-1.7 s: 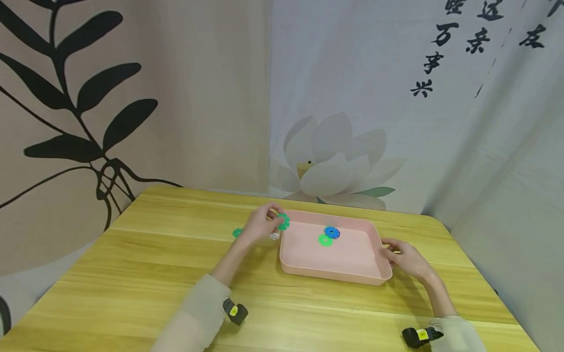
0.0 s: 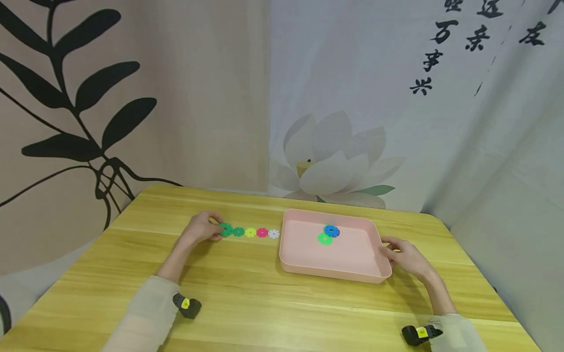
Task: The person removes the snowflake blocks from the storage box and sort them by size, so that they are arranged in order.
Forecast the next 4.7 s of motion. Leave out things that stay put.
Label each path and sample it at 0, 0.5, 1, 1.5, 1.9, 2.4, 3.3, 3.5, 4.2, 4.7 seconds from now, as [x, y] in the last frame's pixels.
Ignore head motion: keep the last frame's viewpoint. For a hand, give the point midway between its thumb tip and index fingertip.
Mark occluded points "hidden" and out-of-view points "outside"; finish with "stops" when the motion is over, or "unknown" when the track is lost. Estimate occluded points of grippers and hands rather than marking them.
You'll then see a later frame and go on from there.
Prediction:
light green snowflake block: [325, 239] [325, 239] [325, 239] [325, 239] [325, 239] [325, 239] [327, 239] [326, 242] [321, 245] [310, 234]
left hand: [217, 227] [214, 226] [233, 221] [260, 222] [287, 222] [312, 231] [321, 239] [319, 240] [316, 242] [305, 228]

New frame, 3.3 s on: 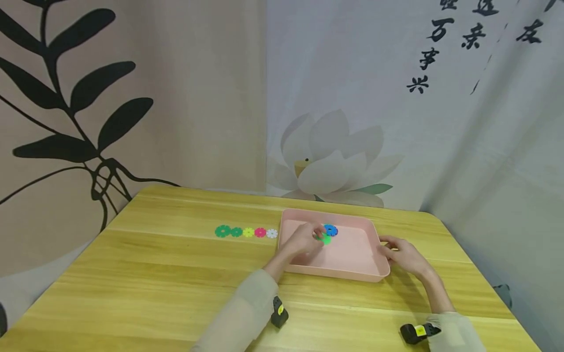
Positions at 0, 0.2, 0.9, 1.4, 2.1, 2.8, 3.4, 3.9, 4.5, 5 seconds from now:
light green snowflake block: [325, 239] [323, 242] [319, 245] [307, 233] [279, 221] [239, 217] [207, 222] [206, 227] stops
left hand: [318, 239] [316, 239] [314, 242] [302, 228] [273, 215] [232, 211] [201, 218] [198, 225] [200, 223] [227, 217]

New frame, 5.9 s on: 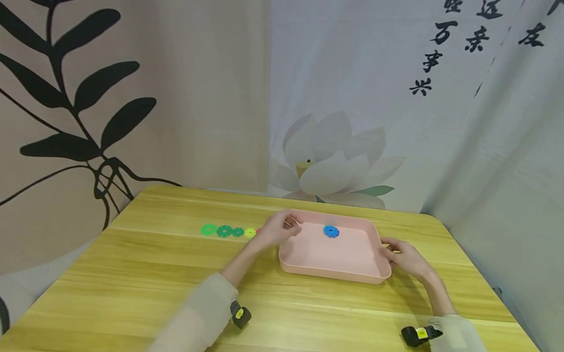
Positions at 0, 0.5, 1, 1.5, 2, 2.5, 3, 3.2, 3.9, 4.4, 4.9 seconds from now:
blue snowflake block: [330, 231] [330, 231] [331, 233] [328, 244] [325, 243] [314, 236] [287, 224] [270, 221] [209, 217] [191, 224] [192, 226]
left hand: [296, 226] [318, 234] [325, 237] [323, 239] [320, 242] [309, 233] [283, 220] [267, 218] [206, 213] [187, 220] [187, 224]

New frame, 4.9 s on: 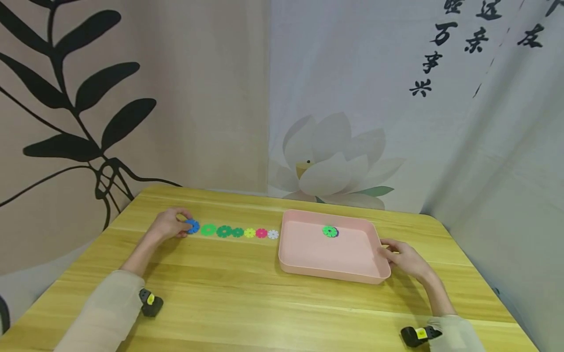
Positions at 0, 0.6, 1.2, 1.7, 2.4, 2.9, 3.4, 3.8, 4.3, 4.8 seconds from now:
light green snowflake block: [330, 231] [330, 231] [330, 231] [330, 231] [330, 231] [331, 232] [328, 239] [324, 239] [321, 237] [315, 232]
purple snowflake block: [336, 234] [336, 234] [336, 234] [336, 234] [336, 234] [336, 234] [331, 241] [331, 241] [327, 241] [320, 239]
left hand: [187, 224] [192, 221] [236, 216] [279, 222] [316, 235] [325, 236] [322, 237] [321, 239] [317, 237] [311, 229]

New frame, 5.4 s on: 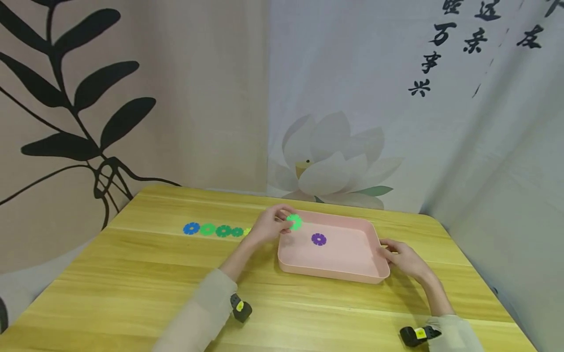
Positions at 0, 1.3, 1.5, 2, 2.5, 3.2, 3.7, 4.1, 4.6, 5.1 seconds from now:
light green snowflake block: [293, 222] [178, 219] [173, 222] [176, 227] stops
left hand: [289, 219] [174, 216] [168, 219] [169, 225] [176, 218] [230, 215] [277, 224] [303, 234] [313, 238] [311, 244]

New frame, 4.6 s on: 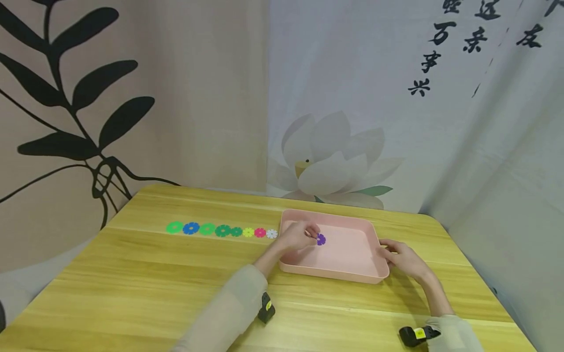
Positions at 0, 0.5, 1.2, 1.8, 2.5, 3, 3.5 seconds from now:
purple snowflake block: [319, 239] [316, 243] [309, 235] [268, 218] [200, 211] [165, 215] [158, 223]
left hand: [312, 237] [311, 244] [303, 231] [262, 214] [194, 206] [159, 210] [150, 221]

